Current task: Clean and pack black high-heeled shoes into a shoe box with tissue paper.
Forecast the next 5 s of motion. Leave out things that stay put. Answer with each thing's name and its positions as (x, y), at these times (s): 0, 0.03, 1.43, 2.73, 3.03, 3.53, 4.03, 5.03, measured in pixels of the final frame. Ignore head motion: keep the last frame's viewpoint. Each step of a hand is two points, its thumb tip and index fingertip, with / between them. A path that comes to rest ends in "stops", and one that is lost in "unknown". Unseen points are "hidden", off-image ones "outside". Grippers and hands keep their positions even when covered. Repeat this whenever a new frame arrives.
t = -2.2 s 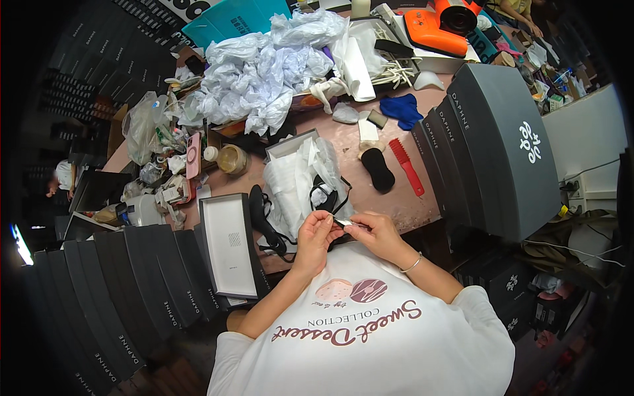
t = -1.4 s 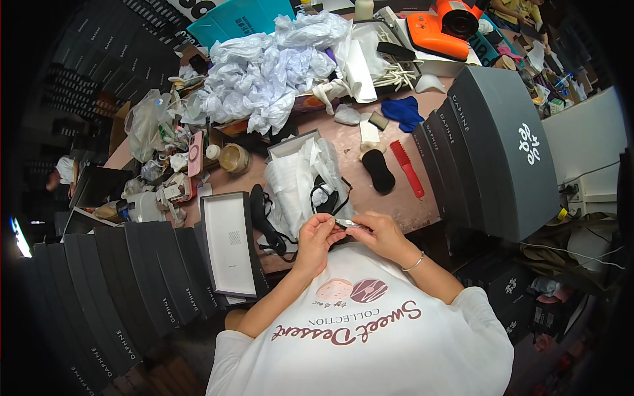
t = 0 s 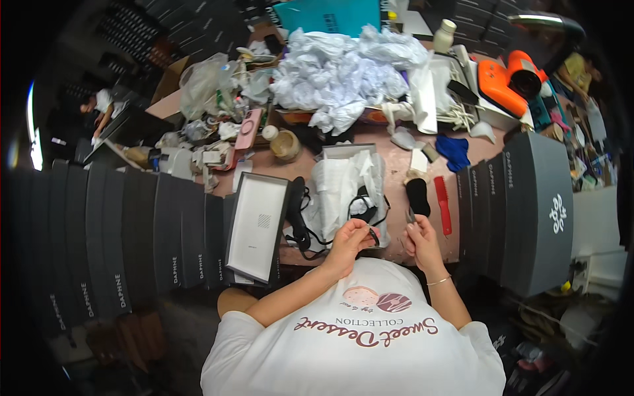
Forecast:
black high-heeled sandal: (296, 211) (296, 211) (296, 211) (296, 211) (296, 211) (301, 216) (314, 215) (342, 210)
black high-heeled sandal: (363, 210) (360, 210) hidden (356, 219) (355, 218) (359, 222) stops
pink-handled thread snips: hidden hidden hidden (396, 234) (379, 232) (371, 234) (360, 234) (396, 219)
left hand: (364, 228)/(366, 228) (365, 226)/(367, 226) (346, 250)/(351, 248) (344, 233)/(346, 232) (343, 233)/(345, 230) (303, 244)/(294, 240) (301, 250)/(313, 252) (352, 230)/(356, 232)
right hand: (408, 222)/(404, 218) (410, 221)/(406, 215) (194, 151)/(192, 148) (396, 234)/(389, 238) (374, 238)/(372, 229) (357, 244)/(358, 238) (343, 254)/(340, 235) (386, 224)/(378, 228)

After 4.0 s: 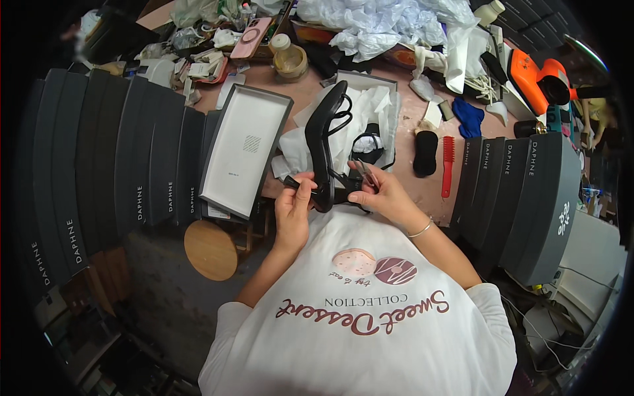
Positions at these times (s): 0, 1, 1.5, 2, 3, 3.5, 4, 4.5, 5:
black high-heeled sandal: (321, 144) (354, 144) (354, 139) (355, 133) (352, 147) (332, 168) (349, 173) (343, 156) (343, 156)
pink-handled thread snips: (367, 175) (413, 169) (383, 169) (356, 156) (434, 177) stops
small white tissue wad: (422, 88) (422, 88) (422, 88) (422, 88) (422, 88) (422, 88) (408, 99) (386, 105) (394, 85)
left hand: (301, 183)/(313, 186) (363, 169)/(365, 173) (351, 151)/(356, 156) (342, 154)/(348, 153) (297, 138)/(336, 142) (311, 189)/(320, 161) (331, 189)/(341, 163) (370, 114)/(367, 102) (399, 95)/(393, 82)
right hand: (350, 195)/(348, 172) (406, 171)/(394, 174) (387, 177)/(380, 172) (359, 168)/(360, 160) (337, 199)/(336, 172) (409, 130)/(407, 129) (410, 97)/(411, 89) (385, 110)/(390, 90) (402, 92)/(399, 82)

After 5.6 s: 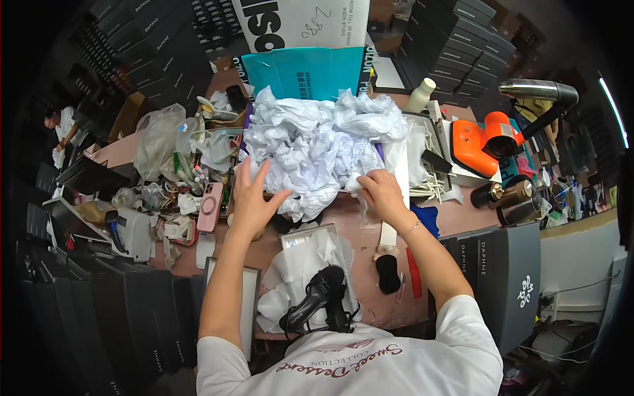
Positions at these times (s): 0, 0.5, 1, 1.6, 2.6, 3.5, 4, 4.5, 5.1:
small white tissue wad: (357, 184) (377, 171) hidden hidden hidden hidden hidden hidden hidden
crumpled white tissue paper: hidden hidden hidden hidden hidden (304, 175) (305, 171) (334, 129) hidden
left hand: (284, 193)/(266, 161) (303, 192)/(297, 174) (280, 162)/(276, 153) (291, 173)/(285, 158) (293, 182)/(292, 183) (297, 185)/(285, 175) (296, 198)/(293, 191) (299, 183)/(291, 180) (298, 201)/(296, 179)
right hand: (362, 191)/(361, 178) (377, 174)/(379, 166) (352, 185)/(352, 184) (296, 198)/(289, 183) (315, 190)/(317, 187) (327, 169)/(324, 166) (317, 171)/(313, 150) (347, 121)/(341, 119) (341, 178)/(337, 164)

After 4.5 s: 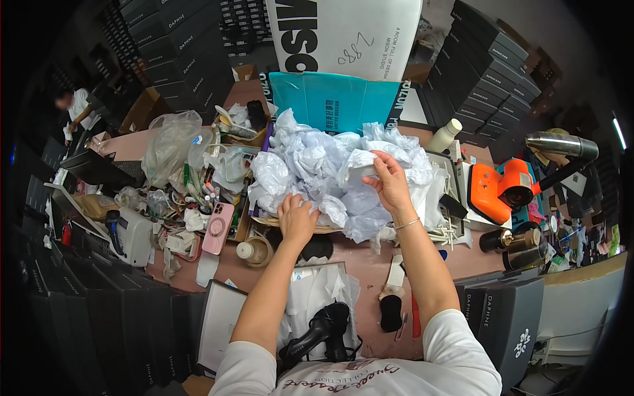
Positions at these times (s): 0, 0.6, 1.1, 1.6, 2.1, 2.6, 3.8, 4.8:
black high-heeled sandal: (313, 334) (313, 334) (323, 322) (306, 329) (296, 340) (309, 337) outside outside
crumpled white tissue stuffing: hidden hidden hidden hidden (375, 208) (412, 237) outside outside
left hand: (317, 212)/(309, 208) (319, 239)/(320, 216) (311, 349)/(312, 325) (295, 356)/(293, 333) (287, 368)/(283, 347) (292, 363)/(292, 339) outside outside
right hand: (378, 158)/(371, 154) (366, 221)/(364, 205) (372, 323)/(374, 317) (393, 243)/(387, 236) (372, 212)/(372, 210) (419, 249)/(413, 238) outside outside

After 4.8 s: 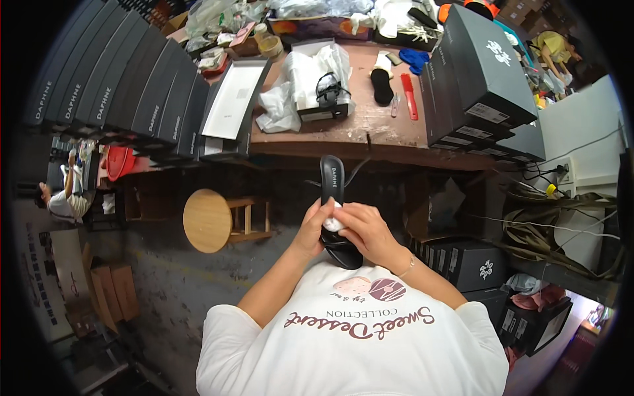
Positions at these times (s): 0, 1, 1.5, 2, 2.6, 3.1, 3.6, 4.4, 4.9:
black high-heeled sandal: (336, 208) (301, 157) (297, 125) (290, 69) (304, 78) (287, 90) (349, 62) (309, 79) (319, 84)
crumpled white tissue stuffing: (333, 221) (301, 174) (306, 141) hidden hidden (260, 75) (357, 49) (300, 56) (309, 64)
left hand: (324, 195)/(342, 198) (286, 148)/(310, 156) (283, 118)/(307, 123) (280, 62)/(288, 61) (298, 88)/(299, 83) (288, 93)/(291, 92) (311, 51)/(301, 39) (311, 72)/(325, 73) (320, 79)/(331, 80)
right hand: (345, 233)/(339, 212) (295, 198)/(304, 164) (299, 144)/(311, 146) (351, 64)/(344, 70) (317, 32)/(297, 49) (307, 78)/(308, 83) (345, 91)/(345, 73) (346, 88)/(337, 98) (352, 89)/(344, 96)

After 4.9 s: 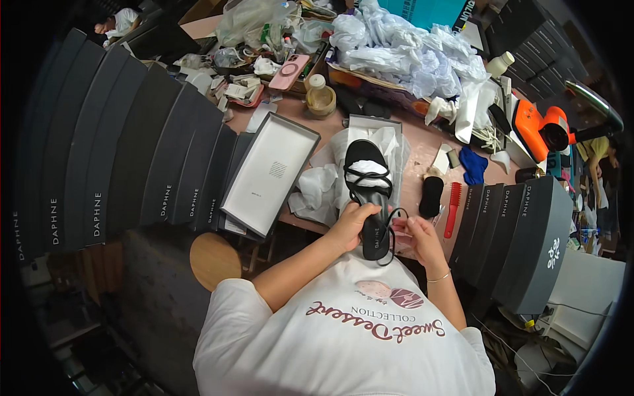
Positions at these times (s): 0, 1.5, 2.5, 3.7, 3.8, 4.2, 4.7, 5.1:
black high-heeled sandal: (371, 196) (435, 214) (426, 219) (449, 202) stops
black high-heeled sandal: (378, 193) (378, 193) (378, 193) (376, 197) (378, 198) (388, 196) (431, 212) (443, 202)
white translucent shoe bag: (316, 191) (361, 127) (431, 168) (449, 196) stops
white translucent shoe bag: (384, 145) (384, 145) (384, 145) (384, 145) (384, 145) (384, 145) (377, 179) (377, 169)
left hand: (376, 206)/(386, 204) (400, 124)/(400, 118) (429, 215)/(444, 206) (370, 202)/(364, 199) (372, 203)/(363, 192) (378, 213)/(376, 196) (388, 157)/(383, 153) (353, 141)/(352, 139)
right hand: (404, 218)/(392, 218) (449, 264)/(436, 218) (445, 211)/(432, 197) (391, 213)/(388, 226) (389, 215)/(386, 222) (385, 219)/(396, 204) (413, 237)/(423, 212) (427, 224)/(431, 201)

